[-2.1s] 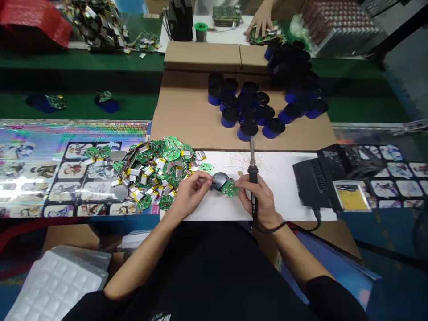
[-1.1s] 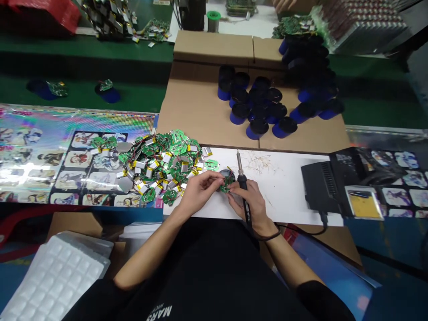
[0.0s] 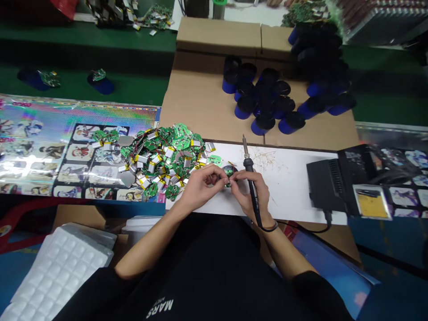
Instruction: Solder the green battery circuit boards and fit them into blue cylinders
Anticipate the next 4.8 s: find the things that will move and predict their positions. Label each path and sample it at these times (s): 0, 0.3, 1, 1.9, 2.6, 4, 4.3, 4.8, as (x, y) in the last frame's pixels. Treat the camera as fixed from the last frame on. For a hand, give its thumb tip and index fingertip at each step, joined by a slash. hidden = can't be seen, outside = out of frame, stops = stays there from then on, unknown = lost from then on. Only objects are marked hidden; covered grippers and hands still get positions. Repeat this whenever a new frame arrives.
black soldering iron: (251, 180) (275, 185) (280, 199) (274, 199) (283, 189) (280, 193) (285, 220) (276, 224)
right hand: (233, 181)/(237, 178) (272, 184)/(268, 169) (268, 196)/(266, 191) (262, 197)/(261, 193) (270, 196)/(267, 179) (273, 197)/(272, 178) (272, 214)/(273, 204) (261, 214)/(260, 208)

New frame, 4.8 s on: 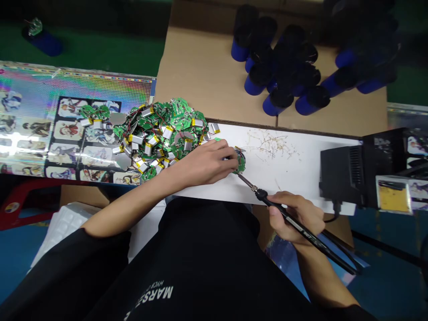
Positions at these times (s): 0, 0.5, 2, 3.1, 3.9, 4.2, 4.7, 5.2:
black soldering iron: (284, 215) (284, 215) (299, 192) (247, 174) (277, 183) (284, 185) (276, 183) (260, 180)
blue cylinder: (237, 161) (238, 161) (235, 161) (78, 24) stops
green battery circuit board: (239, 162) (240, 163) (243, 166) (89, 12) stops
blue cylinder: (255, 80) (255, 80) (255, 80) (255, 81) (221, 181) (230, 166) (236, 159) (236, 158)
green battery circuit board: (218, 143) (218, 143) (218, 143) (229, 166) (243, 169) (252, 167) (247, 165) (238, 162)
left hand: (235, 168)/(233, 170) (235, 168)/(233, 170) (232, 172)/(234, 164) (245, 94)/(254, 75) (215, 189)/(215, 185) (233, 179)/(230, 162) (238, 158)/(238, 157) (234, 157)/(233, 158)
right hand: (268, 203)/(268, 198) (267, 203)/(267, 199) (291, 191)/(299, 179) (243, 180)/(231, 174) (254, 181)/(259, 176) (259, 182)/(264, 177) (254, 180)/(258, 175) (241, 175)/(242, 174)

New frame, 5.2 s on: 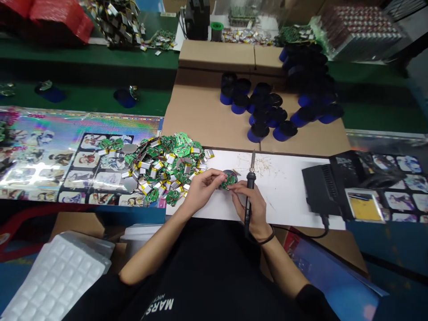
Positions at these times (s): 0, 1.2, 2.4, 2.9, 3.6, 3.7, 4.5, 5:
black soldering iron: (249, 196) (254, 183) (280, 189) (272, 199) (271, 198) (271, 198) (256, 191) (245, 185)
left hand: (226, 177)/(226, 178) (226, 183)/(227, 184) stops
right hand: (234, 193)/(234, 191) (229, 181)/(240, 176) (269, 185)/(269, 180) (261, 196)/(259, 193) (259, 194)/(257, 193) (259, 193)/(257, 192) (240, 191)/(237, 188) (230, 185)/(229, 181)

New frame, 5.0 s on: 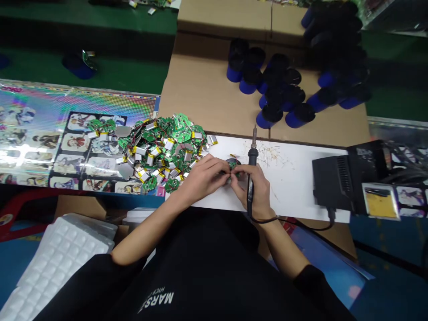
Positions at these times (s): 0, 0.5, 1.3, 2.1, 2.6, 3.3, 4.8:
black soldering iron: (251, 176) (259, 180) (284, 217) (275, 217) (291, 216) (299, 200) (221, 143)
blue cylinder: (233, 167) (234, 168) (236, 167) (235, 168) (235, 168) (229, 168) (86, 55)
green battery circuit board: (232, 166) (235, 170) (237, 168) (236, 168) (237, 168) (236, 168) (81, 45)
left hand: (229, 175)/(230, 175) (230, 176)/(230, 177) (232, 173)/(232, 175) (232, 173)/(232, 176) (232, 173)/(232, 176) (232, 180)/(232, 175) (225, 80)/(231, 64)
right hand: (234, 175)/(234, 171) (238, 181)/(240, 173) (268, 206)/(269, 201) (261, 205)/(260, 202) (273, 205)/(280, 198) (280, 193)/(280, 186) (210, 138)/(209, 129)

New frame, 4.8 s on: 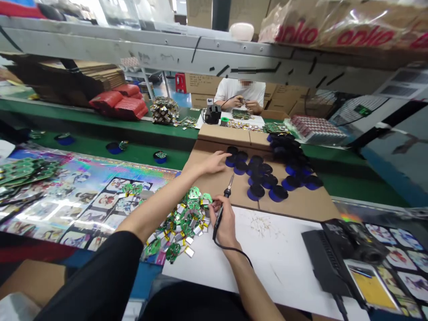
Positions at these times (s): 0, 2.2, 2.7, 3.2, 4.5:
black soldering iron: (221, 210) (292, 247) (259, 247) (264, 244) (247, 252)
blue cylinder: (231, 160) (231, 245) (231, 245) (232, 244) (230, 236)
green battery circuit board: (207, 200) (254, 225) (229, 231) (234, 237) (230, 238)
right hand: (213, 206)/(213, 199) (264, 233)/(281, 233) (239, 240)/(245, 232) (242, 243)/(248, 228) (234, 250)/(232, 238)

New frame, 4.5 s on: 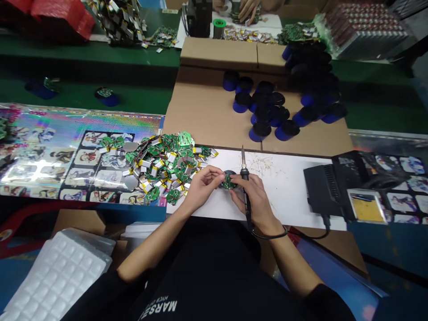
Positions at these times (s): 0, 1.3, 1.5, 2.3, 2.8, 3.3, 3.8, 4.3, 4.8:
black soldering iron: (246, 191) (281, 190) (285, 189) (272, 196) (272, 195) (274, 195) (280, 200) (275, 193) (273, 191)
left hand: (226, 176)/(223, 176) (224, 184)/(226, 187) stops
right hand: (233, 190)/(230, 180) (284, 184)/(274, 166) (270, 184)/(270, 178) (256, 192)/(256, 190) (256, 191)/(256, 189) (259, 191)/(260, 189) (265, 192)/(267, 184) (261, 191)/(262, 187) (260, 190)/(260, 187)

